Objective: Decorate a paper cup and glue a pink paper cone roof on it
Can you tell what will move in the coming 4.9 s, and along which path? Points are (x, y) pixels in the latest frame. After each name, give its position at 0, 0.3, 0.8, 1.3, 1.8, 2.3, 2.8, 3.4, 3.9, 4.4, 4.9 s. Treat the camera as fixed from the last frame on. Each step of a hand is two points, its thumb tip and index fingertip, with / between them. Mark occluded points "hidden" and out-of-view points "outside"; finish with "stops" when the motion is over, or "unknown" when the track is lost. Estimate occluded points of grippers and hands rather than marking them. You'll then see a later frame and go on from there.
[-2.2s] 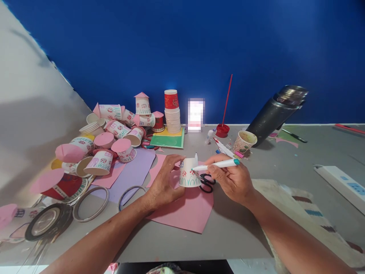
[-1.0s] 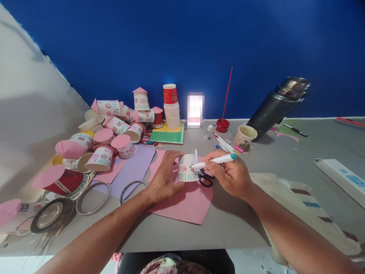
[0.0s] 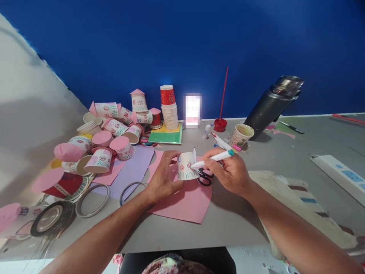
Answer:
left hand: (179, 180)/(183, 155) (179, 180)/(183, 155) (180, 181)/(185, 157) (179, 181)/(184, 156) (179, 180)/(183, 153) (179, 181)/(185, 154) (179, 181)/(185, 155) (182, 177)/(183, 154) (185, 181)/(184, 155) stops
right hand: (205, 159)/(202, 163) (207, 158)/(204, 161) (204, 158)/(202, 161) (204, 159)/(202, 163) (211, 154)/(208, 159) (208, 158)/(205, 162) (207, 159)/(204, 163) (203, 162)/(201, 165) (200, 165)/(198, 167) stops

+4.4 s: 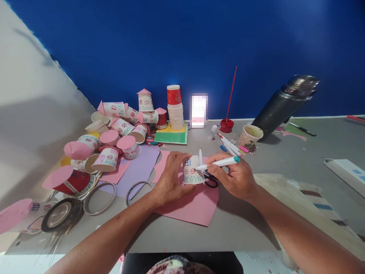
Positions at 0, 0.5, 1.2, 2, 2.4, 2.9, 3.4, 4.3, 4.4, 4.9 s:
white marker with teal end: (217, 164) (217, 164) (215, 166) (219, 163) (217, 165) (217, 165) (216, 166) (221, 160) (223, 158) (206, 158)
right hand: (208, 165)/(207, 167) (208, 165)/(206, 167) (205, 167)/(203, 170) (209, 165)/(208, 168) (207, 166)/(206, 169) (207, 165)/(206, 168) (206, 167)/(205, 171) (210, 161)/(208, 164) (211, 160)/(207, 159) (200, 182)/(196, 155)

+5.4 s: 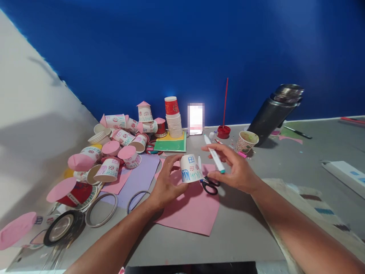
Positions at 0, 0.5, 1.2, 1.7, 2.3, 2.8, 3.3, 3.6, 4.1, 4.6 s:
white marker with teal end: (214, 155) (222, 166) (220, 167) (218, 167) (218, 169) (216, 169) (219, 168) (217, 169) (216, 169) (220, 167)
right hand: (208, 172)/(206, 150) (212, 166)/(211, 168) (210, 166)/(209, 169) (209, 167)/(208, 170) (209, 168)/(208, 171) (208, 169)/(208, 172) (210, 168)/(209, 172) (208, 169)/(207, 172) (209, 169)/(209, 174) (211, 167)/(210, 172)

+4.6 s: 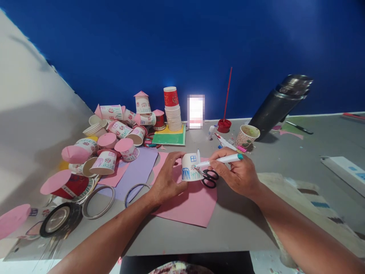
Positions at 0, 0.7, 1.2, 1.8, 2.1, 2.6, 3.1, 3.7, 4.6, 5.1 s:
white marker with teal end: (219, 161) (220, 161) (218, 163) (217, 164) (215, 165) (222, 162) (220, 162) (220, 162) (210, 150) (210, 149)
left hand: (183, 180)/(187, 156) (183, 180)/(187, 155) (183, 181)/(187, 156) (184, 182)/(188, 158) (184, 182)/(188, 159) (183, 182)/(188, 157) (183, 183)/(189, 157) (183, 183)/(189, 157) (186, 178)/(182, 150) (189, 181)/(186, 152)
right hand: (210, 160)/(209, 165) (213, 159)/(211, 164) (210, 162)/(209, 167) (208, 164)/(207, 168) (207, 165)/(207, 169) (213, 160)/(213, 166) (212, 160)/(211, 166) (212, 160)/(211, 165) (199, 173)/(199, 147) (200, 177)/(199, 146)

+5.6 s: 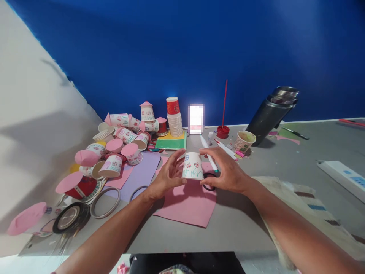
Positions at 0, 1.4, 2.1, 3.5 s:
white paper cup with drawn decorations: (193, 166) (192, 166) (193, 167) (179, 155)
left hand: (189, 182)/(186, 152) (186, 178)/(188, 155) (187, 181)/(185, 149) (179, 168)/(173, 146)
right hand: (200, 181)/(198, 153) (199, 179)/(196, 151) (201, 176)/(194, 154) (204, 161)/(203, 155)

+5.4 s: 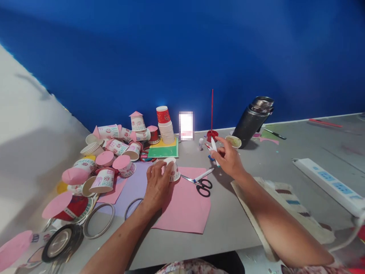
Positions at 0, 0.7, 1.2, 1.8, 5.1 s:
left hand: (172, 177)/(174, 163) (169, 177)/(169, 161) (170, 179)/(168, 160) (178, 181)/(170, 160) (170, 173)/(163, 158)

